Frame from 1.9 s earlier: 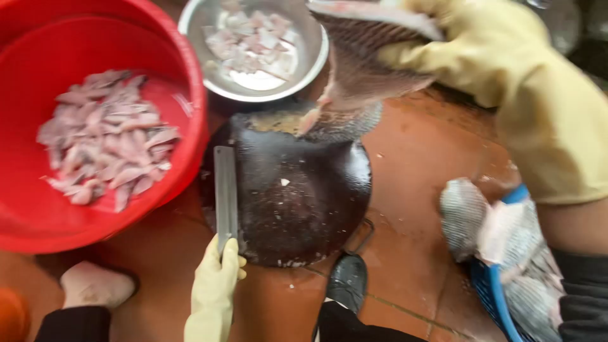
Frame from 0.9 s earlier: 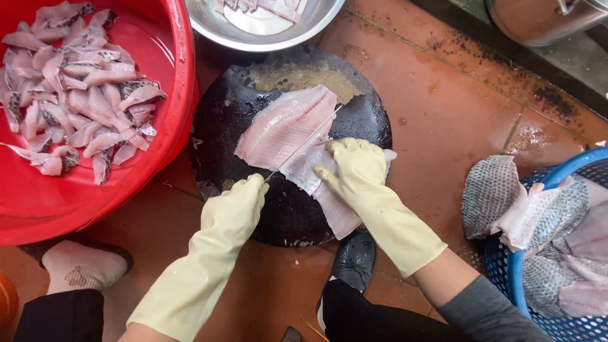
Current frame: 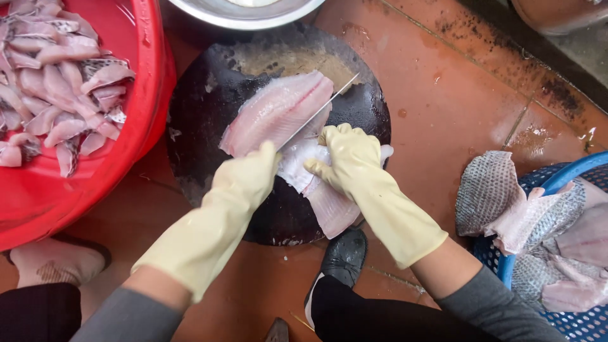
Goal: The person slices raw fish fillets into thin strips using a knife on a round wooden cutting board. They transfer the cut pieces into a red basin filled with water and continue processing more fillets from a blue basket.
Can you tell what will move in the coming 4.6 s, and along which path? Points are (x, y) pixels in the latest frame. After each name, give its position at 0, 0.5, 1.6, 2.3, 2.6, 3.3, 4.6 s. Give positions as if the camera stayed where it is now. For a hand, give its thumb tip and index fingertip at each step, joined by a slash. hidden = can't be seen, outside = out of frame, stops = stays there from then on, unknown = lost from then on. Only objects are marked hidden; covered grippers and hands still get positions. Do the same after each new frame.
steel cleaver knife: (313, 116) (313, 116) (321, 146) (237, 195) (284, 152) (279, 145) (305, 138)
whitish fish belly strip: (299, 166) (300, 167) (310, 151) (294, 158) (327, 164) (334, 150) (308, 183)
left hand: (264, 168)/(266, 160) (272, 170)/(269, 159) (279, 202)/(276, 196) (183, 272)/(192, 264) (251, 200)/(240, 198) (232, 202)/(226, 187) (274, 191)/(265, 193)
right hand: (308, 164)/(325, 145) (312, 166)/(327, 146) (332, 165)/(342, 147) (311, 163)/(326, 159) (334, 168)/(327, 155) (330, 154)/(333, 158) (314, 193)/(313, 196)

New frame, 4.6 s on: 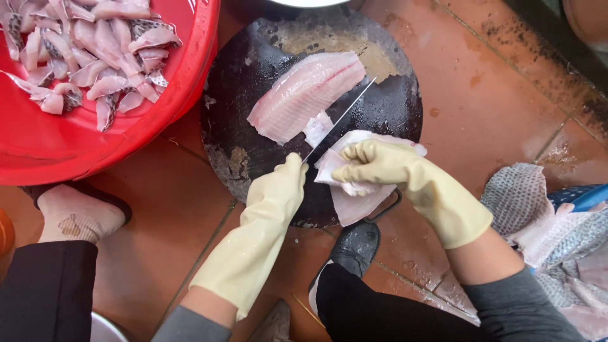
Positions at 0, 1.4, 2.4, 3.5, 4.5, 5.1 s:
steel cleaver knife: (336, 123) (288, 161) (298, 172) (269, 166) (226, 1) (233, 126)
pink fish fillet: (304, 93) (304, 93) (304, 93) (304, 93) (304, 93) (296, 111)
whitish fish belly strip: (334, 166) (312, 149) (317, 151) (295, 153) outside outside
left hand: (299, 171)/(289, 173) (264, 221)/(253, 217) (261, 231)/(258, 227) (252, 224)/(243, 229) (239, 83)/(227, 96) (238, 195)/(235, 199)
right hand: (340, 176)/(338, 179) (338, 142)/(345, 132) (327, 159)/(335, 151) (299, 171)/(299, 135) outside (310, 131)/(322, 101)

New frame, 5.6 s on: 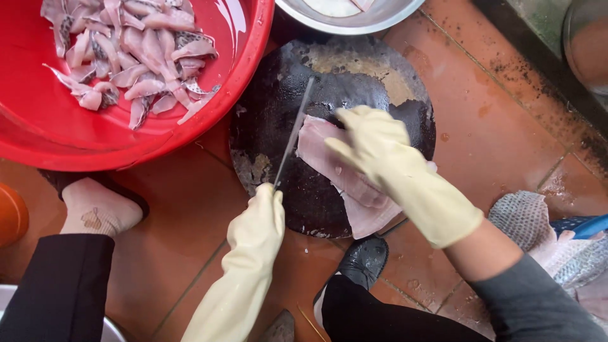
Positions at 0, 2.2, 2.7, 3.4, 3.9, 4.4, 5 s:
steel cleaver knife: (295, 135) (341, 110) (311, 164) (303, 162) (348, 124) (313, 165) (342, 150)
pink fish fillet: (339, 161) (339, 174) (335, 164) (338, 162) (344, 164) (345, 167) (350, 169)
left hand: (277, 200)/(269, 195) (290, 175)/(281, 157) (262, 235)/(276, 213) (273, 213)/(261, 209) (315, 177)/(308, 173) (284, 210)/(280, 210) (301, 190)/(290, 188)
right hand: (327, 141)/(339, 116) (334, 160)/(345, 141) (338, 157)/(348, 136) (341, 161)/(358, 141) (341, 162)/(354, 146) (348, 163)/(361, 146) (345, 162)/(365, 140)

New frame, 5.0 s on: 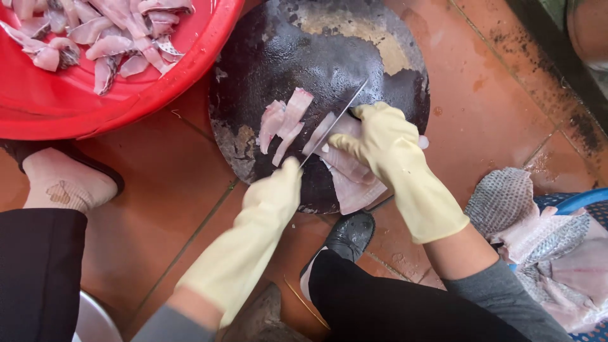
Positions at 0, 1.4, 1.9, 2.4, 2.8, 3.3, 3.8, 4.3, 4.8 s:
steel cleaver knife: (332, 126) (330, 88) (311, 136) (302, 138) (319, 136) (315, 132) (334, 125) (316, 139) (312, 136)
pink fish fillet: (340, 147) (328, 128) (324, 127) (328, 124) (328, 123) (334, 120) (326, 115) (324, 115) (320, 114)
left hand: (288, 169)/(277, 166) (299, 145)/(291, 148) (263, 211)/(276, 185) (278, 185)/(267, 185) (288, 190)/(277, 184) (285, 186)/(280, 182) (303, 175)/(289, 170) (300, 177)/(291, 176) (276, 190)/(263, 181)
right hand: (335, 139)/(356, 117) (334, 116)/(345, 100) (334, 122)/(348, 107) (337, 126)/(352, 107) (342, 128)/(356, 113) (348, 126)/(361, 106) (353, 130)/(363, 121) (352, 132)/(364, 112) (352, 129)/(360, 118)

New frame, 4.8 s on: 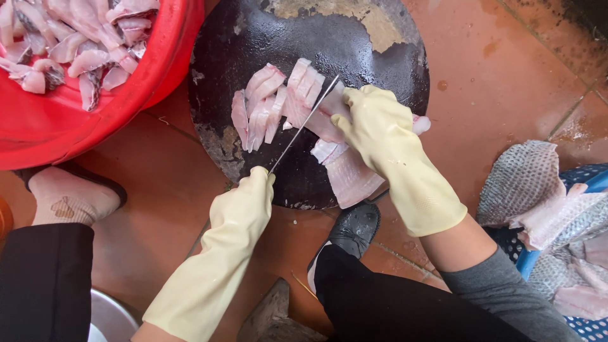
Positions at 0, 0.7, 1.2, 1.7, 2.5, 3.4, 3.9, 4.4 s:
steel cleaver knife: (303, 126) (315, 120) (368, 62) (314, 123) (302, 141) (296, 63) (330, 12) outside
pink fish fillet: (302, 105) (303, 103) (298, 96) (302, 100) (296, 103) (300, 94) (329, 56) (89, 15)
left hand: (269, 187)/(257, 179) (272, 181)/(261, 171) (314, 130)/(311, 123) (272, 181)/(263, 178) (271, 183)/(266, 179) (306, 149)/(291, 146) (318, 132)/(307, 128) outside
right hand: (338, 117)/(347, 103) (341, 116)/(352, 113) (343, 112)/(352, 106) (348, 122)/(362, 111) (329, 129)/(345, 119) (275, 101)/(299, 48) (318, 48)/(351, 1) outside

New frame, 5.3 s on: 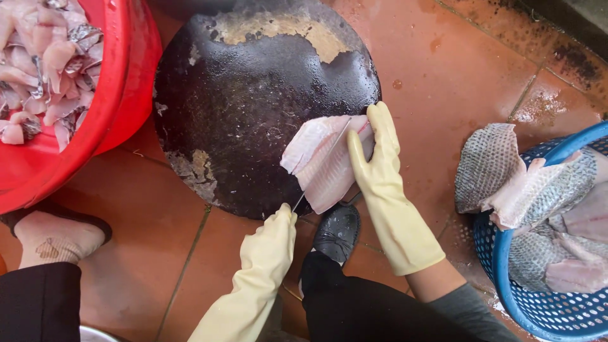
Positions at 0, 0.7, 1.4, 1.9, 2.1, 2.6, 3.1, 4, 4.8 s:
steel cleaver knife: (321, 165) (345, 121) (293, 201) (197, 173) (220, 160) (257, 154) (262, 114) (280, 120) (310, 99)
whitish fish belly strip: (306, 144) (306, 144) (306, 144) (267, 142) (270, 134) (266, 145) (268, 140) (276, 145) (286, 123)
left hand: (292, 226)/(282, 207) (315, 173)/(312, 175) (267, 252)/(253, 256) (209, 235)/(199, 235) (225, 220)/(217, 219) (248, 221)/(237, 216) (247, 171)/(246, 169) (256, 191)/(252, 188) (283, 160)/(277, 160)
right hand: (351, 134)/(371, 108) (350, 135)/(371, 108) (347, 132)/(365, 109) (286, 146)/(284, 142) (277, 132)/(283, 124) (279, 138)/(280, 122) (276, 138)/(280, 124) (290, 144)/(292, 131) (295, 155)/(307, 138)

